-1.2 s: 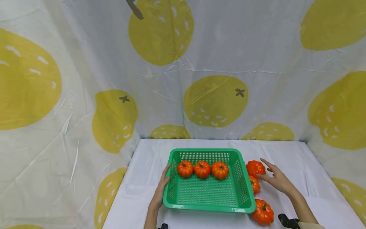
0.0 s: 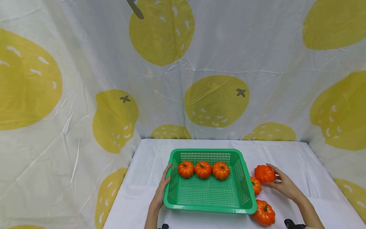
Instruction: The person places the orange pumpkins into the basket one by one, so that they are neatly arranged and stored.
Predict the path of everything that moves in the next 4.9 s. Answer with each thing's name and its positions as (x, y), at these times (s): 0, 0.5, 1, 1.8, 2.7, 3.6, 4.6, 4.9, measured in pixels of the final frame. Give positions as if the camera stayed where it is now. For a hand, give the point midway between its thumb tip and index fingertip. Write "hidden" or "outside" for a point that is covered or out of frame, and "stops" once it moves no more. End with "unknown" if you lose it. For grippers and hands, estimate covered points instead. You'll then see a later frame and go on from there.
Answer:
small orange pumpkin: (264, 174) (266, 177) (268, 179) (269, 180) (270, 182) (278, 188) (258, 164) (240, 160)
right hand: (270, 174) (273, 177) (275, 179) (273, 177) (274, 179) (283, 184) (265, 163) (246, 158)

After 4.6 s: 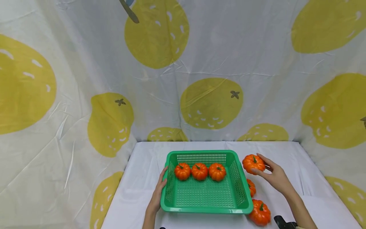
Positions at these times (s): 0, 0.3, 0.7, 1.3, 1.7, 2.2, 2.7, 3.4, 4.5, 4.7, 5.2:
small orange pumpkin: (253, 164) (235, 160) (220, 161) (206, 169) (199, 177) (193, 183) (190, 188) (190, 193) (182, 194) stops
right hand: (260, 162) (241, 158) (224, 158) (209, 166) (202, 174) (195, 181) (191, 188) (193, 191) (187, 191) stops

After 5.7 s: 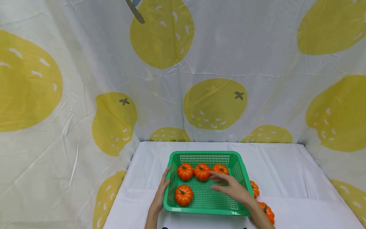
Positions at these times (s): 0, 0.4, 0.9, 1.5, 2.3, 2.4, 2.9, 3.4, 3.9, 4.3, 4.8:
small orange pumpkin: (265, 213) (265, 213) (263, 214) (271, 212) (275, 210) (274, 209) (273, 192) (260, 169) (240, 167) (231, 168) (221, 172)
right hand: (215, 180) (262, 185) (266, 210) (276, 212) (281, 211) (281, 211) (281, 191) (267, 168) (247, 166) (236, 166) (225, 170)

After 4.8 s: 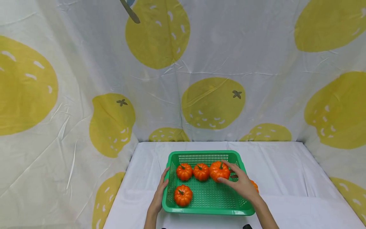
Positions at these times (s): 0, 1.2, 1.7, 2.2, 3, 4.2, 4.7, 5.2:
small orange pumpkin: (220, 172) (212, 191) (213, 195) (213, 194) (207, 195) stops
right hand: (224, 170) (216, 190) (216, 194) (217, 193) (212, 194) (260, 178) (259, 186) (258, 189)

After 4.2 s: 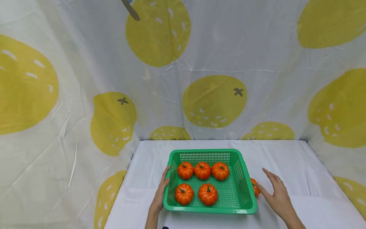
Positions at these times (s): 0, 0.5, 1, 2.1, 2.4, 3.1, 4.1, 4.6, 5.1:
small orange pumpkin: (254, 187) (254, 187) (258, 188) (262, 175) (262, 174) (267, 181) (265, 182) (261, 175) (249, 174)
right hand: (262, 177) (261, 185) (260, 188) (266, 175) (266, 173) (273, 178) (271, 179) (266, 173) (254, 171)

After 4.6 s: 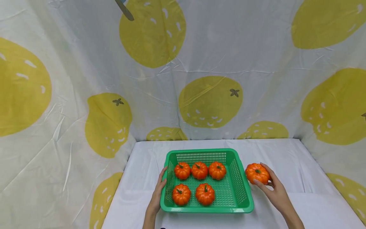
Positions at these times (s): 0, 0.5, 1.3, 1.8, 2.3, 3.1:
small orange pumpkin: (257, 174) (246, 172) (226, 182) (223, 187) (220, 190) (220, 191)
right hand: (262, 171) (250, 170) (228, 181) (223, 187) (221, 190) (223, 191)

